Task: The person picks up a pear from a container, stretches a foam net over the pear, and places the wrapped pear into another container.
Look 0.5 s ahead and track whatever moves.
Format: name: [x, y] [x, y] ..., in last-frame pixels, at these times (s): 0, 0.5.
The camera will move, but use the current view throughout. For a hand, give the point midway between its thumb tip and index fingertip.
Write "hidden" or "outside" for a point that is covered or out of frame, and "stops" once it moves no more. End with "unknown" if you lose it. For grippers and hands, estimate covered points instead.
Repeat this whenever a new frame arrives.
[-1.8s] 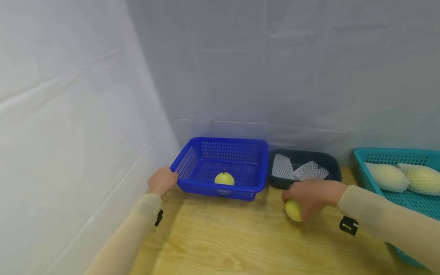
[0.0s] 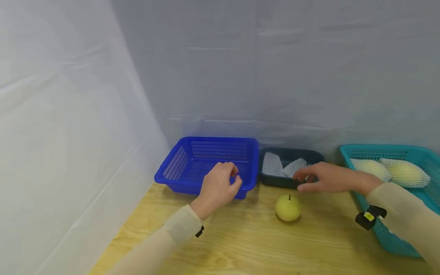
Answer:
left hand: [232, 175] [248, 188]
right hand: [287, 182] [291, 167]

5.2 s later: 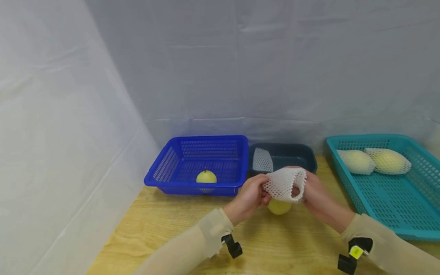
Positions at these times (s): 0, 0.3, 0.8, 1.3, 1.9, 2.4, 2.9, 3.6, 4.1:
yellow pear: [279, 205] [279, 205] [279, 205] [279, 205] [279, 205] [279, 202] [279, 202] [281, 200] [282, 196]
white foam net: [285, 184] [282, 187] [281, 194] [279, 201] [279, 201] [280, 201] [280, 200] [281, 199] [282, 194]
left hand: [263, 179] [259, 183] [259, 190] [255, 196] [256, 195] [261, 191] [270, 199] [273, 204] [275, 196]

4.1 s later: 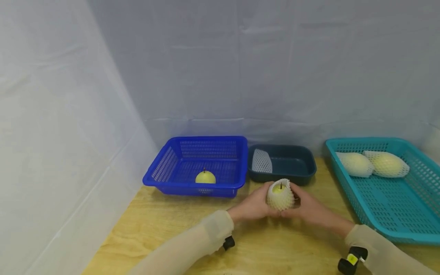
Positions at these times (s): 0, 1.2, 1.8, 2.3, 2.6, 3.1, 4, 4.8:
left hand: [273, 197] [269, 192] [268, 189] [269, 191] [269, 188] [274, 189] [269, 192] [271, 192]
right hand: [273, 194] [274, 187] [280, 184] [280, 185] [281, 184] [278, 187] stops

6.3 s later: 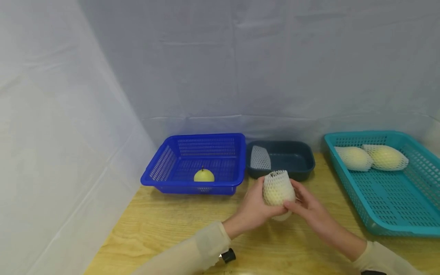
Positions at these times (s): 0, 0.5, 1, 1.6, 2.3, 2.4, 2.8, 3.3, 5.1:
yellow pear: [278, 194] [279, 196] [281, 194] [282, 195] [292, 202] [297, 201] [323, 193] [354, 168] [391, 172]
white foam net: [278, 193] [279, 196] [281, 195] [282, 196] [292, 204] [297, 203] [323, 193] [353, 168] [391, 173]
left hand: [273, 189] [272, 192] [272, 190] [273, 192] [285, 200] [288, 198] [303, 196] [339, 205] [357, 211]
right hand: [278, 186] [277, 188] [276, 188] [277, 189] [283, 194] [286, 194] [308, 183] [338, 162] [377, 170]

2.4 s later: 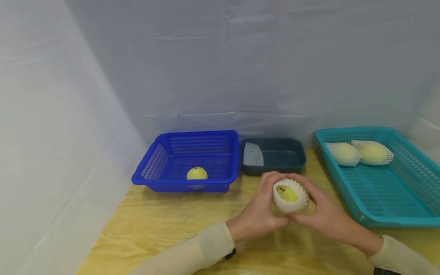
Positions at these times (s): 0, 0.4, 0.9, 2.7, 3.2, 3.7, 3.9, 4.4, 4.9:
yellow pear: [290, 196] [316, 187] [345, 163] [378, 167] [380, 170] [383, 170] [382, 170] [390, 171] [390, 171]
white foam net: [291, 198] [316, 188] [344, 163] [378, 168] [379, 171] [383, 171] [383, 171] [389, 171] [389, 171]
left hand: [281, 194] [296, 192] [330, 199] [347, 204] [346, 203] [346, 203] [346, 203] [346, 202] [320, 201]
right hand: [279, 190] [301, 179] [329, 157] [365, 165] [365, 169] [358, 163] [348, 163] [327, 173] [313, 180]

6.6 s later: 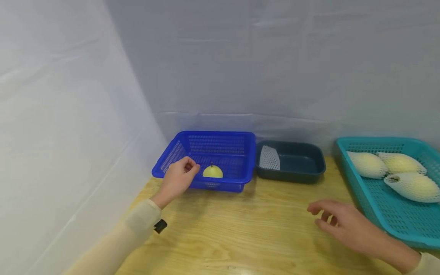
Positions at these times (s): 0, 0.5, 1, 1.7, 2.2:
left hand: [194, 167] [169, 160] [160, 161] [159, 171] [159, 171]
right hand: [299, 211] [298, 212] [293, 211] [260, 181] [236, 164]

